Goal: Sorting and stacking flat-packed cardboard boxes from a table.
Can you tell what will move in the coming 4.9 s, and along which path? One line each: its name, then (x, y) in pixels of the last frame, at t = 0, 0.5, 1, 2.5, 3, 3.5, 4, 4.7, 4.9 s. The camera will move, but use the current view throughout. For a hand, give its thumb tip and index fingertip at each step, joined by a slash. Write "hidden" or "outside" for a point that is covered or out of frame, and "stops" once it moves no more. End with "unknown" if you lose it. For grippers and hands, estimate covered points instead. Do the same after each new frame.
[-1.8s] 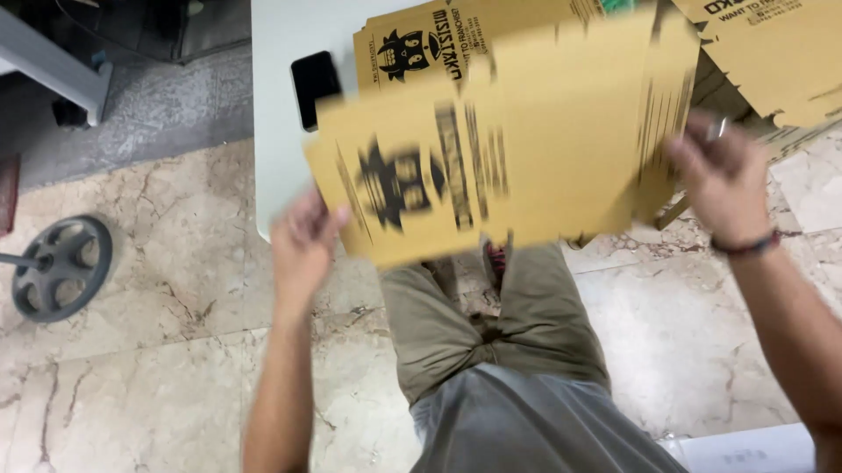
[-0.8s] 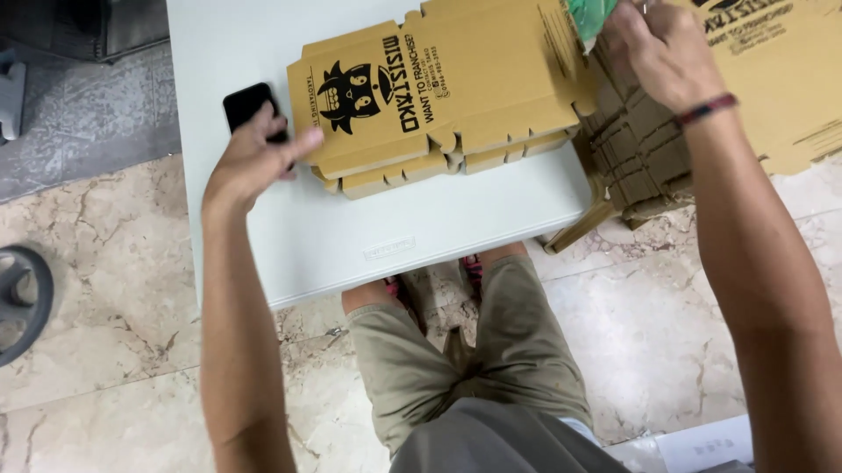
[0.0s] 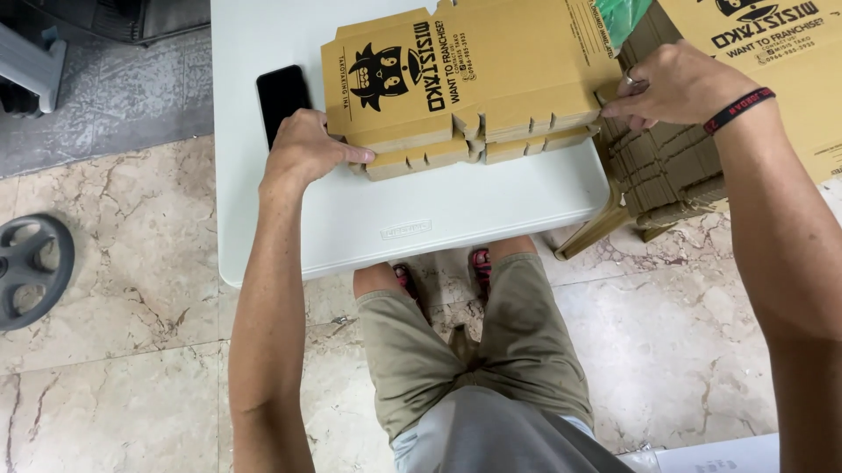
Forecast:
bundle of flat printed cardboard boxes: (776, 59) (776, 59) (780, 55) (813, 63) (837, 136) outside (464, 329) (495, 335) (489, 327)
left hand: (371, 161)/(358, 144) (368, 166)/(327, 123) outside (473, 353)/(479, 318) (524, 339)/(534, 318) (575, 311)/(510, 234) (373, 368)/(376, 362) (396, 377)/(387, 364) (395, 370)/(385, 348)
right hand: (604, 111)/(632, 121) (618, 113)/(626, 115) outside outside unknown

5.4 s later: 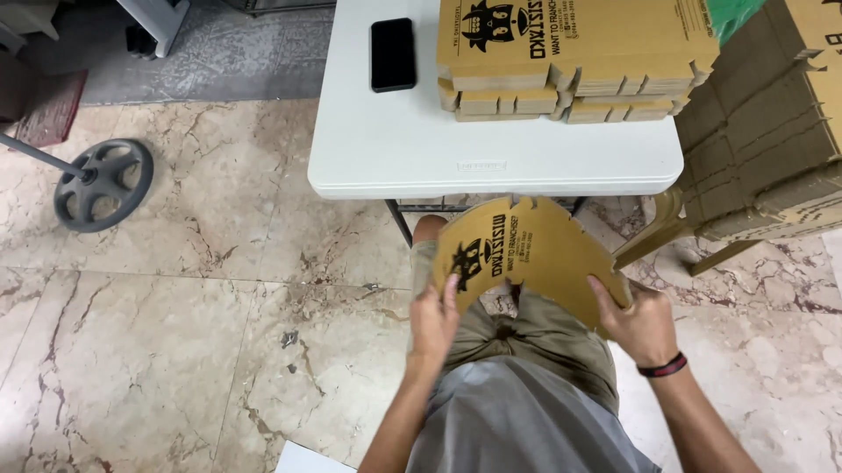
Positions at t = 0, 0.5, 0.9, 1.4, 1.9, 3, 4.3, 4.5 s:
bundle of flat printed cardboard boxes: (529, 256) (581, 307) (594, 322) (550, 301) (494, 299) (496, 328) (497, 317) (496, 316)
left hand: (470, 279)/(460, 304) (502, 285)/(496, 298) (543, 280)/(533, 292) (441, 271)/(439, 272) (397, 294)/(401, 290) (421, 252)/(436, 289) stops
right hand: (592, 290)/(614, 292) (683, 275)/(733, 227) (623, 252)/(620, 239) (595, 230)/(617, 263) (516, 243)/(555, 249) (548, 344)/(565, 341) (536, 340)/(521, 296) (533, 330)/(522, 297)

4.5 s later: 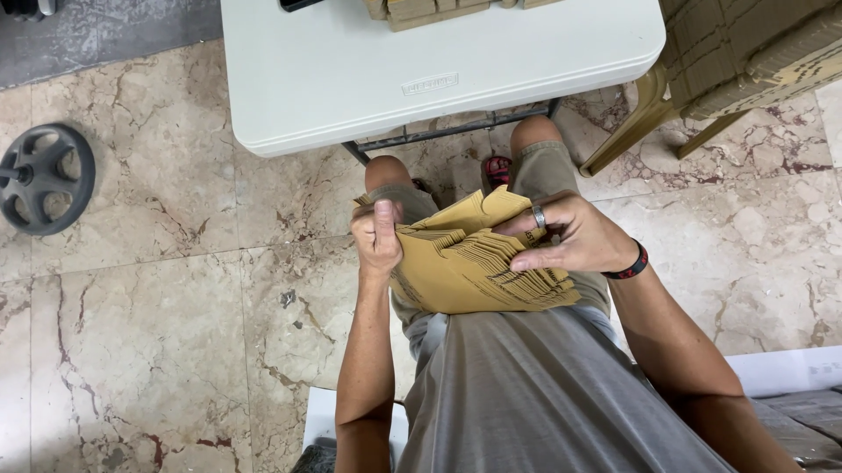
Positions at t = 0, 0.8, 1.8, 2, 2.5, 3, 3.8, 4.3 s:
bundle of flat printed cardboard boxes: (471, 258) (476, 244) (466, 238) (444, 213) (409, 247) (471, 239) (501, 230) (468, 234)
bundle of flat printed cardboard boxes: hidden hidden hidden (413, 282) (649, 186) outside outside outside
left hand: (384, 205)/(403, 235) (390, 185)/(401, 226) (443, 161)/(412, 175) (412, 208)/(402, 186) (379, 207)/(365, 184) (455, 242)/(456, 206) (503, 230)/(522, 207) (365, 263)/(371, 245)
right hand: (509, 269)/(494, 236) (518, 221)/(504, 196) (500, 237)/(530, 260) (492, 280)/(530, 286) outside outside (637, 230)/(619, 164) (595, 221)/(592, 199)

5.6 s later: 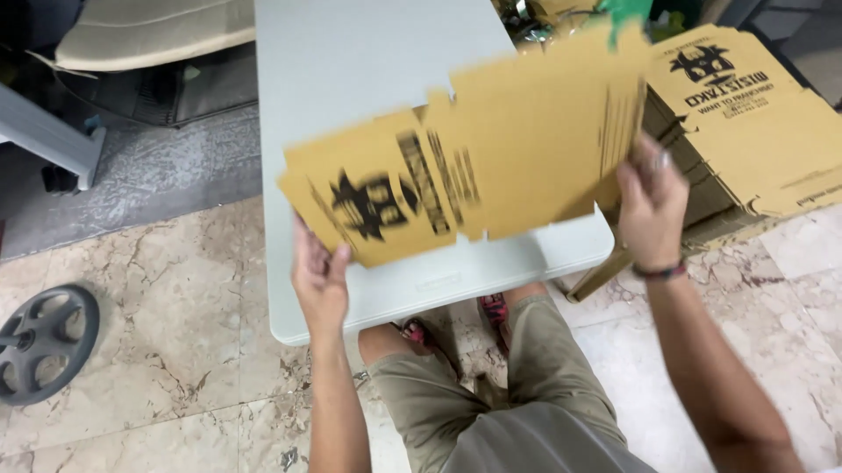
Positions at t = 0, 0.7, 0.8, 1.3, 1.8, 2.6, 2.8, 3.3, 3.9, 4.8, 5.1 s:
bundle of flat printed cardboard boxes: (474, 151) (487, 138) stops
bundle of flat printed cardboard boxes: (750, 118) (750, 118) (750, 118) (750, 118) (750, 118) (746, 125) (745, 123) (755, 122) (783, 110) (769, 242) (748, 269)
left hand: (349, 241)/(298, 202) (379, 183)/(341, 167) (402, 207)/(354, 177) (399, 223)/(374, 218) (403, 223)/(380, 222) (567, 316)/(567, 301) (725, 244)/(678, 200) (788, 215)/(723, 179) (781, 207)/(718, 181) (694, 246)/(690, 246) (679, 255)/(644, 261)
right hand: (617, 160)/(625, 127) (628, 109)/(613, 131) (616, 150)/(618, 153) (607, 169)/(611, 170) (612, 169)/(613, 169) (802, 149)/outside (804, 149)/outside (806, 149)/outside outside (790, 293)/(789, 281) outside/(792, 313)

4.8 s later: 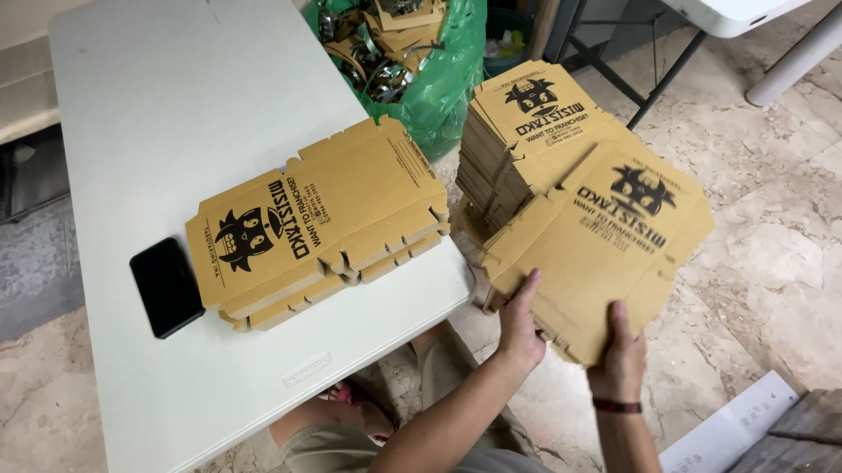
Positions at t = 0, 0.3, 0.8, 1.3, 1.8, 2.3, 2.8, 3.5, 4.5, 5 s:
bundle of flat printed cardboard boxes: (599, 250) (586, 282) (457, 384) (263, 326) (266, 342) (271, 346) (281, 347) (261, 360) (276, 346) (264, 356)
left hand: (537, 269)/(540, 266) (521, 286)/(502, 291) (360, 363)/(364, 344) (142, 382)/(121, 347) (163, 395)/(108, 346) (169, 401)/(139, 372) (174, 404)/(148, 371) (136, 431)/(46, 380) (185, 426)/(167, 401) (215, 462)/(201, 455)
right hand: (615, 302)/(618, 285) (703, 362)/(625, 315) (587, 346)/(573, 307) (420, 277)/(414, 238) (416, 281)/(447, 210) (410, 278)/(404, 233) (400, 276)/(405, 244) (385, 280)/(401, 241) (409, 273)/(413, 237) (409, 297)/(414, 277)

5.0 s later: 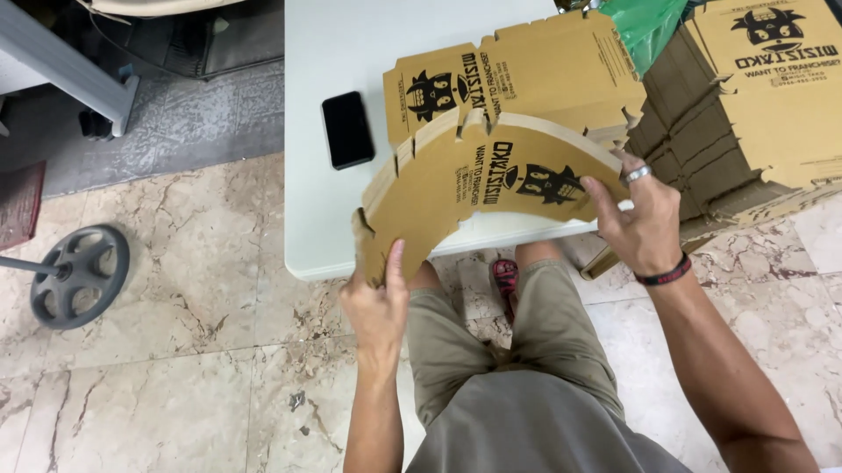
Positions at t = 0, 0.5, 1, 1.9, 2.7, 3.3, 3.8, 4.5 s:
bundle of flat printed cardboard boxes: (474, 164) (481, 323) (472, 352) (474, 358) (479, 375) (474, 380) (471, 380) (489, 412)
left hand: (403, 242)/(389, 238) (432, 356)/(412, 357) (401, 353)/(407, 341) (400, 357)/(404, 339) (456, 303)/(453, 337) (443, 310)/(438, 351) (423, 327)/(413, 363) (402, 356)/(410, 383)
right hand: (589, 176)/(605, 154) (555, 332)/(568, 331) (503, 277)/(497, 259) (479, 301)/(509, 291) (462, 345)/(503, 334) (450, 359)/(478, 337) (532, 267)/(496, 259) (546, 417)/(540, 416)

